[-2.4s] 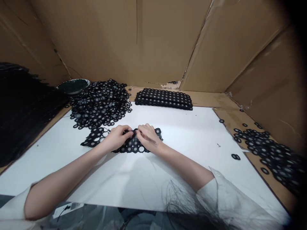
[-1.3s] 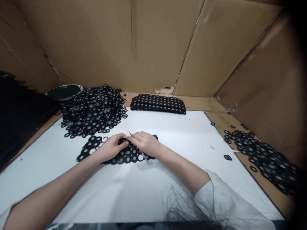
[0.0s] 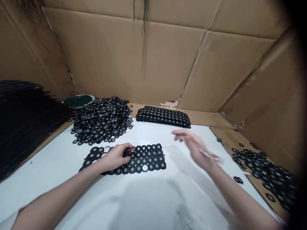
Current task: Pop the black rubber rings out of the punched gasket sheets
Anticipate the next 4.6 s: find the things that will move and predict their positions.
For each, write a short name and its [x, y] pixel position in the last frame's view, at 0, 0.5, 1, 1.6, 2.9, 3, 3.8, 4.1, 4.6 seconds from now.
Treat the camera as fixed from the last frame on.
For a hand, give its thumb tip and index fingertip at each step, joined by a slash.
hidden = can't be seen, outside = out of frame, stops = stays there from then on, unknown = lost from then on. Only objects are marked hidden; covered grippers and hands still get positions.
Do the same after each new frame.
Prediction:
pink pointed pick tool: [209, 155] [159, 147] [154, 158] [155, 155] [155, 157] [153, 159] [152, 160] [155, 157] [151, 162]
left hand: [130, 157]/[135, 152] [131, 156]/[132, 154] [134, 154]/[134, 154] [133, 152]/[133, 153] [134, 151]/[135, 153] [134, 151]/[134, 152] [136, 155]/[132, 154] [133, 159]/[133, 152] [135, 159]/[133, 148]
right hand: [184, 136]/[175, 135] [148, 146]/[146, 151] [145, 153]/[145, 161] [147, 151]/[147, 163] [146, 151]/[147, 162] [145, 152]/[146, 162] [143, 151]/[143, 157] [146, 153]/[146, 163] [141, 156]/[141, 164]

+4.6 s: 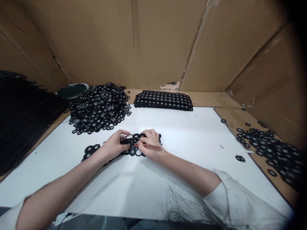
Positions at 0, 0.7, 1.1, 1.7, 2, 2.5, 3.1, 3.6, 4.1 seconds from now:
pink pointed pick tool: [150, 146] [148, 146] [155, 147] [152, 149] [153, 149] [157, 145] [154, 150] [151, 150] [157, 146]
left hand: [132, 145]/[131, 135] [134, 145]/[132, 135] [131, 150]/[130, 144] [131, 148]/[132, 142] [130, 147]/[132, 142] [130, 149]/[132, 139] [133, 148]/[131, 141] [135, 151]/[134, 142] [136, 144]/[133, 145]
right hand: [139, 141]/[140, 149] [139, 141]/[141, 147] [143, 141]/[143, 147] [143, 144]/[142, 153] [143, 143]/[143, 153] [145, 141]/[145, 150] [145, 145]/[146, 152] [143, 145]/[145, 153] [147, 142]/[147, 150]

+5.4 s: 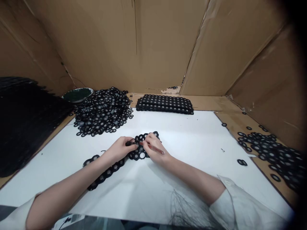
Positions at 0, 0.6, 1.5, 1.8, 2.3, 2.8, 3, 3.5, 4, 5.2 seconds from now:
pink pointed pick tool: [152, 147] [157, 139] [156, 143] [151, 147] [160, 139] [158, 142] [154, 149] [158, 140] [156, 148] [159, 142]
left hand: [139, 144]/[134, 149] [136, 137]/[135, 141] [138, 140]/[138, 142] [139, 142]/[138, 145] [139, 145]/[137, 141] [139, 144]/[138, 135] [140, 146]/[138, 137] [137, 143]/[135, 131] [137, 145]/[134, 135] [137, 147]/[136, 135]
right hand: [144, 141]/[145, 148] [148, 134]/[146, 144] [147, 138]/[147, 145] [144, 138]/[144, 142] [150, 137]/[153, 143] [149, 140]/[152, 146] [146, 143]/[147, 147] [149, 139]/[152, 145] [146, 143]/[150, 147] [147, 139]/[153, 143]

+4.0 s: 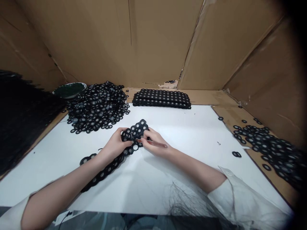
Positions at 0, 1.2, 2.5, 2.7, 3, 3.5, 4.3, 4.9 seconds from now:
black punched rubber gasket sheet: [117, 157] [116, 157] [116, 160] [117, 163] [116, 163] [115, 162] [115, 164] [114, 167]
pink pointed pick tool: [153, 143] [157, 137] [156, 140] [152, 148] [157, 137] [156, 140] [157, 138] [150, 140]
left hand: [134, 141]/[131, 131] [134, 143]/[133, 131] [136, 140]/[134, 134] [134, 142]/[131, 136] [137, 140]/[135, 138] [135, 137]/[134, 138] [134, 134]/[134, 134] [135, 135]/[135, 139]
right hand: [143, 139]/[147, 143] [144, 135]/[150, 139] [145, 137]/[150, 140] [142, 141]/[146, 144] [145, 134]/[150, 139] [145, 135]/[150, 140] [146, 131]/[147, 136] [143, 132]/[146, 138]

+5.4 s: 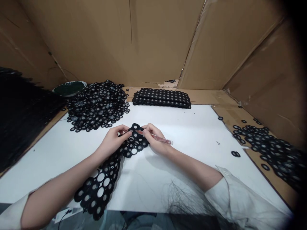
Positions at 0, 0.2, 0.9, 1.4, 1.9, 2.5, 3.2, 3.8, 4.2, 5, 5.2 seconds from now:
black punched rubber gasket sheet: [112, 164] [112, 164] [112, 166] [111, 164] [113, 167] [111, 167] [110, 169] [110, 168] [109, 170] [113, 173] [114, 173]
pink pointed pick tool: [155, 137] [155, 138] [150, 142] [156, 135] [152, 144] [158, 134] [157, 131] [150, 142] [155, 137] [161, 126] [156, 130]
left hand: [133, 132]/[132, 135] [133, 131]/[132, 134] [133, 133]/[134, 136] [133, 133]/[131, 132] [135, 136]/[136, 137] [137, 141]/[137, 137] [135, 142]/[137, 136] [134, 139]/[131, 129] [134, 139]/[134, 134] [133, 130]/[136, 133] [132, 129]/[135, 132]
right hand: [145, 130]/[144, 135] [145, 130]/[142, 133] [142, 133]/[144, 138] [146, 128]/[148, 135] [141, 135]/[145, 139] [145, 131]/[150, 136] [143, 129]/[150, 134] [139, 139]/[142, 142] [143, 134]/[146, 138] [150, 120]/[150, 127] [144, 124]/[148, 131]

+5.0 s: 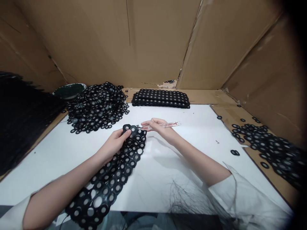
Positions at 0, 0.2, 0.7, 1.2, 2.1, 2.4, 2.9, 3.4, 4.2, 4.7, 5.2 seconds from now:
pink pointed pick tool: [160, 126] [155, 130] [154, 135] [148, 138] [150, 139] [157, 133] [157, 134] [150, 141] [157, 135] [150, 141] [160, 130]
left hand: [133, 130]/[136, 133] [131, 129]/[135, 132] [133, 130]/[132, 134] [134, 133]/[132, 137] [133, 134]/[135, 135] [130, 133]/[126, 137] [133, 135]/[131, 135] [133, 137]/[135, 136] [131, 133]/[132, 134] [134, 137]/[136, 137] [130, 136]/[132, 130]
right hand: [148, 121]/[149, 128] [143, 124]/[147, 131] [144, 126]/[145, 134] [140, 130]/[142, 135] [141, 131]/[143, 136] [145, 126]/[148, 133] [147, 127]/[149, 134] [141, 132]/[142, 137] [147, 126]/[149, 133] [141, 132]/[143, 136] [160, 125]/[157, 125]

